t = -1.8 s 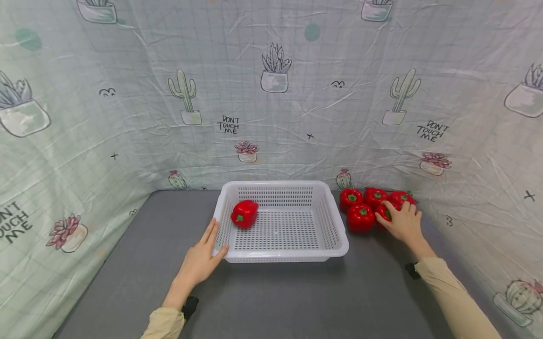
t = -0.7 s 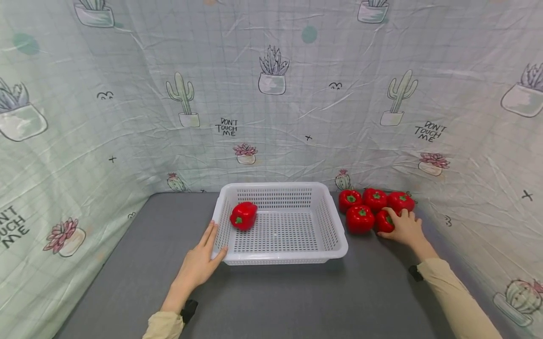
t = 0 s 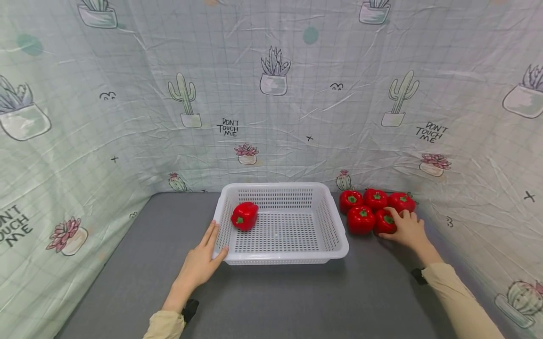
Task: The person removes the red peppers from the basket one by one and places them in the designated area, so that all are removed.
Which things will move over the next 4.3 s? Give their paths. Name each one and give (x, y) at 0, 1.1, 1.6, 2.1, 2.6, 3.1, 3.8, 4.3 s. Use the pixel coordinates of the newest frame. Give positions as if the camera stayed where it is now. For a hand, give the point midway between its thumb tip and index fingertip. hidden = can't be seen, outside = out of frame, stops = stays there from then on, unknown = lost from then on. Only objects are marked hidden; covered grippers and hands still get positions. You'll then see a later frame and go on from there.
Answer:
right hand: (383, 223) (324, 207) (290, 202) (262, 198) (244, 207) (239, 219) (243, 223) (248, 222)

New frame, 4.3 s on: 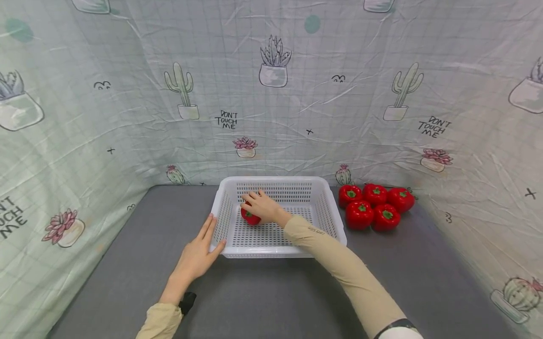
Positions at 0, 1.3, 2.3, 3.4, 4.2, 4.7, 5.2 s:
red bell pepper: (252, 212) (258, 215) (292, 218) (357, 216) (403, 213) (415, 217) (413, 215)
right hand: (246, 216) (252, 220) (286, 223) (349, 221) (398, 213) (411, 214) (409, 215)

